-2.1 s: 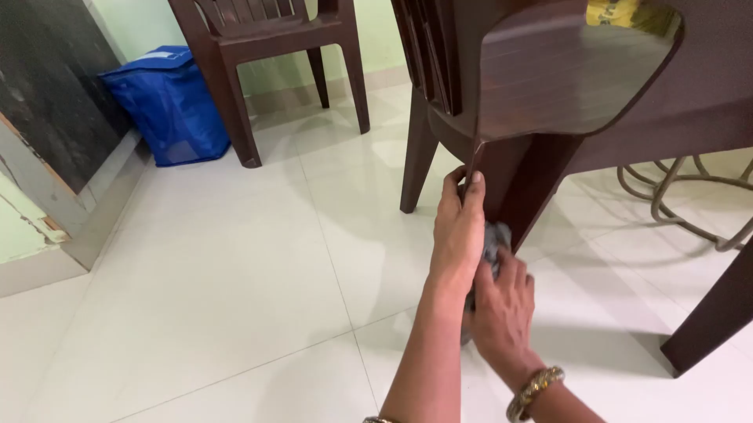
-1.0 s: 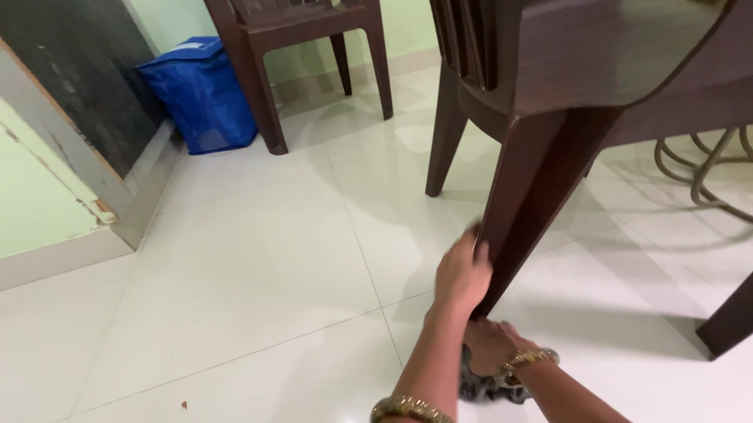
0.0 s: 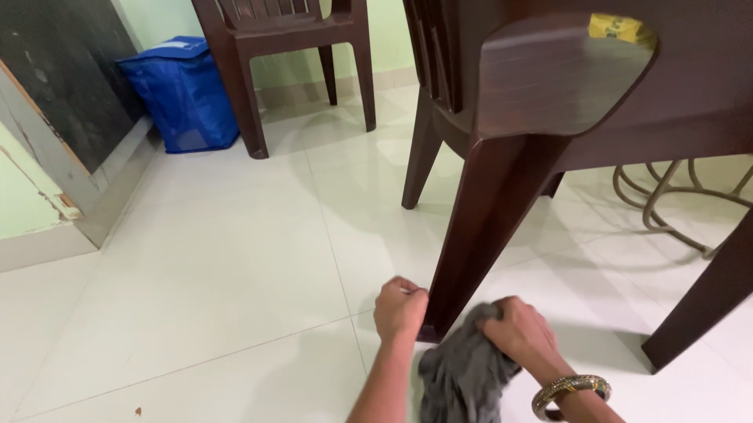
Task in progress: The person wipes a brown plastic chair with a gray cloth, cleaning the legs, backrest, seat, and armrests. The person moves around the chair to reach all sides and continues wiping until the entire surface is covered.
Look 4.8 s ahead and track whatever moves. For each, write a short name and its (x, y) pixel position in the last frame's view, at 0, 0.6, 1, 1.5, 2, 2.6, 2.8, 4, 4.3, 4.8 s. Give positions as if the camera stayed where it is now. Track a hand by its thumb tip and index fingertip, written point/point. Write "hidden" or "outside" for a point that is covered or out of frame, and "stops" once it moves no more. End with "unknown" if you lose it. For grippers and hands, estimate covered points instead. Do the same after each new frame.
gray cloth: (465, 370) (449, 400) (442, 380) (451, 403) (458, 399) (459, 375) (464, 353) (456, 263) (468, 273) (488, 212)
left hand: (430, 295)/(431, 296) (441, 292)/(440, 289) (438, 299)/(441, 295) (441, 294)/(442, 293) (439, 293)/(441, 293) (412, 319)/(399, 315) (438, 300)/(439, 323) (441, 164)/(456, 178) (448, 167)/(460, 179) (451, 184)/(466, 195)
right hand: (478, 324)/(491, 316) (433, 361)/(437, 341) (457, 387)/(441, 364) (455, 375)/(438, 361) (454, 362)/(457, 357) (487, 370)/(460, 343) (494, 325)/(458, 292) (475, 288)/(459, 262) (498, 231)/(500, 212) (487, 152)/(494, 117)

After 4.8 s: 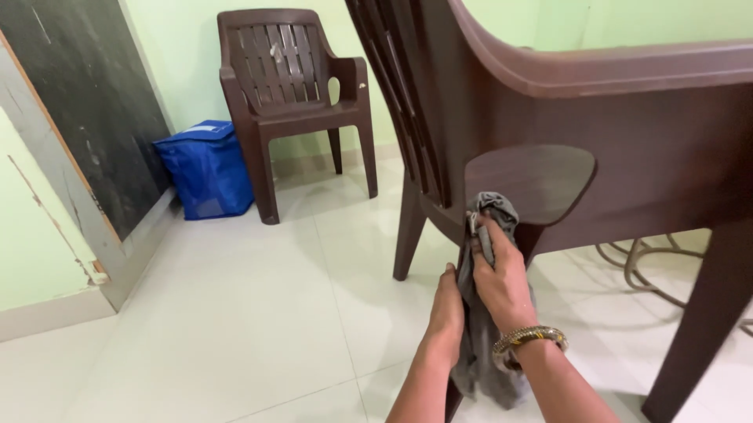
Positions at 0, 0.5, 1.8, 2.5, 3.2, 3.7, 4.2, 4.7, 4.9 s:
gray cloth: (482, 300) (516, 306) (502, 303) (556, 292) (588, 294) (590, 312) (594, 305) (588, 295) (602, 304)
brown plastic chair: (535, 159) (535, 159) (507, 161) (514, 154) (516, 155) (508, 162) (508, 164) (495, 153) (500, 162)
left hand: (449, 267)/(464, 274) (477, 274)/(473, 276) (463, 244)/(491, 266) (435, 257)/(414, 241) (432, 203)/(388, 169) (425, 198)/(381, 165) (435, 193)/(394, 163) (426, 208)/(404, 183) (430, 205)/(382, 176)
right hand: (479, 244)/(485, 213) (496, 230)/(489, 221) (505, 201)/(541, 195) (538, 216)/(553, 223) (593, 212)/(619, 203) (597, 211)/(626, 200) (599, 197)/(615, 207) (583, 193)/(593, 196) (595, 195)/(620, 182)

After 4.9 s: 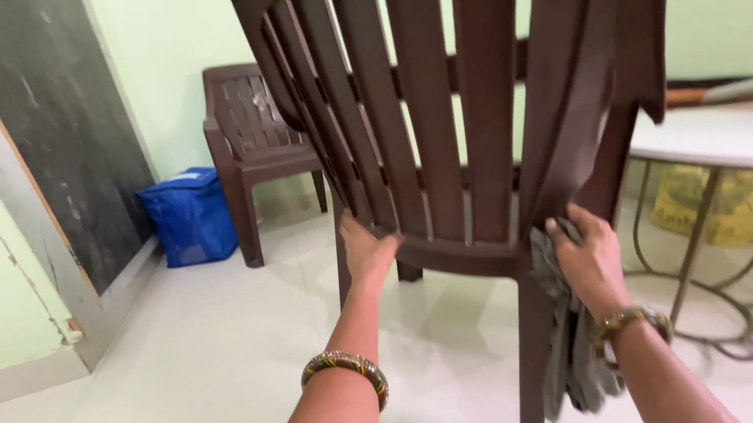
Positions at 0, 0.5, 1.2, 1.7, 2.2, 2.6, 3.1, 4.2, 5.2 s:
gray cloth: (567, 323) (573, 312) (550, 305) (452, 295) (436, 336) (453, 323) (437, 336) (418, 333) (455, 329)
brown plastic chair: (459, 188) (466, 184) (469, 182) (442, 184) (448, 189) stops
left hand: (395, 235)/(347, 210) (405, 235)/(363, 206) (427, 257)/(388, 238) (388, 253)/(341, 242) (413, 279)/(421, 285) (420, 278)/(432, 297) (409, 242)/(411, 258) (390, 245)/(385, 239) (418, 267)/(407, 240)
right hand: (549, 216)/(572, 201) (554, 218)/(576, 205) (594, 229)/(608, 245) (470, 255)/(479, 238) (443, 285)/(434, 267) (460, 253)/(456, 249) (452, 272)/(449, 291) (410, 268)/(424, 236) (451, 283)/(462, 241)

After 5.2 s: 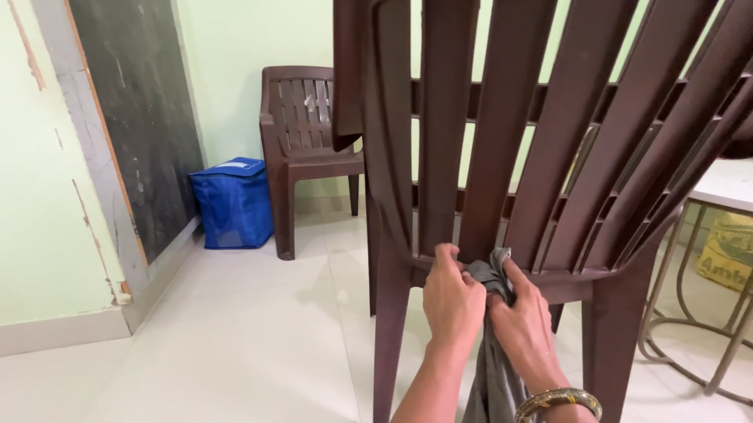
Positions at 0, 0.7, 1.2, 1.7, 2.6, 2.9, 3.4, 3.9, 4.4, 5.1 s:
gray cloth: (493, 341) (497, 376) (527, 340) (523, 359) (532, 351) (543, 371) (556, 351) (550, 329) (453, 282) (417, 376)
left hand: (464, 276)/(456, 250) (470, 279)/(460, 272) (500, 289)/(491, 252) (497, 298)/(489, 256) (503, 316)/(490, 258) (501, 320)/(489, 259) (499, 320)/(484, 259) (476, 300)/(461, 280) (430, 276)/(449, 274) (400, 315)/(409, 312)
right hand: (496, 296)/(509, 259) (509, 324)/(515, 308) (533, 303)/(554, 263) (522, 296)/(546, 264) (532, 302)/(551, 259) (561, 324)/(561, 304) (564, 316)/(588, 267) (582, 272)/(605, 257) (433, 334)/(445, 283) (438, 389)/(449, 354)

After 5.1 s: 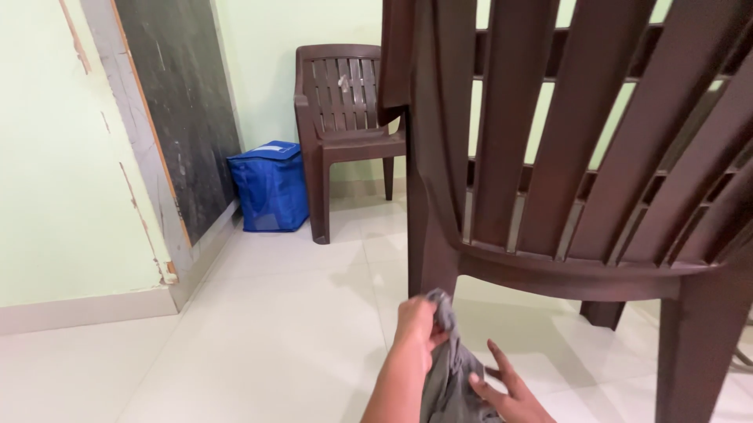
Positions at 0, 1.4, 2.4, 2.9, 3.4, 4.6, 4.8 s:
gray cloth: (451, 370) (494, 407) (466, 422) (486, 415) (576, 369) (650, 346) (653, 370)
left hand: (432, 308)/(442, 305) (448, 260)/(463, 275) (433, 356)/(430, 364) (436, 418)/(440, 415) (554, 335)/(558, 342) (632, 316)/(660, 265) (628, 341)/(659, 296)
right hand: (472, 384)/(483, 348) outside/(467, 421) outside (515, 391)/(506, 380) (613, 358)/(584, 348) (651, 342)/(675, 317) (651, 373)/(668, 352)

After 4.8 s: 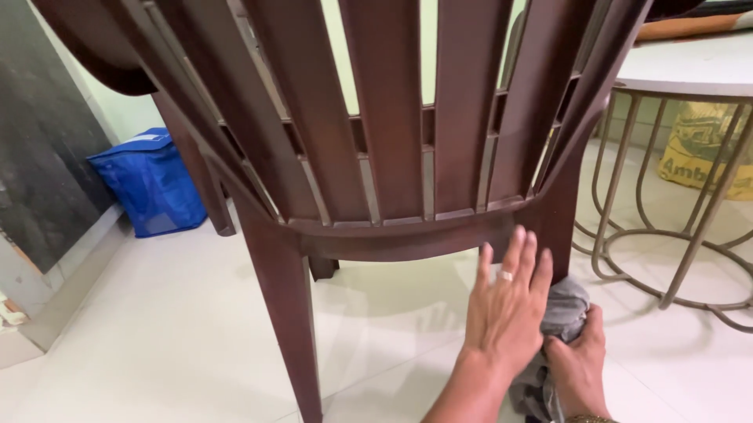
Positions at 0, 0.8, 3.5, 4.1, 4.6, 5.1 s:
gray cloth: (555, 329) (556, 409) (479, 369) (460, 362) (469, 282) (447, 260)
brown plastic chair: (400, 159) (404, 178) (304, 177) (304, 177) (304, 177) (299, 203)
left hand: (518, 309)/(545, 249) (576, 299)/(516, 265) (304, 391)/(247, 349) (444, 339)/(445, 349) (445, 242)/(430, 234) (479, 253)/(470, 243)
right hand: (553, 334)/(569, 305) outside/(565, 381) (498, 354)/(505, 345) (468, 355)/(452, 357) (496, 235)/(505, 228) (503, 208)/(486, 219)

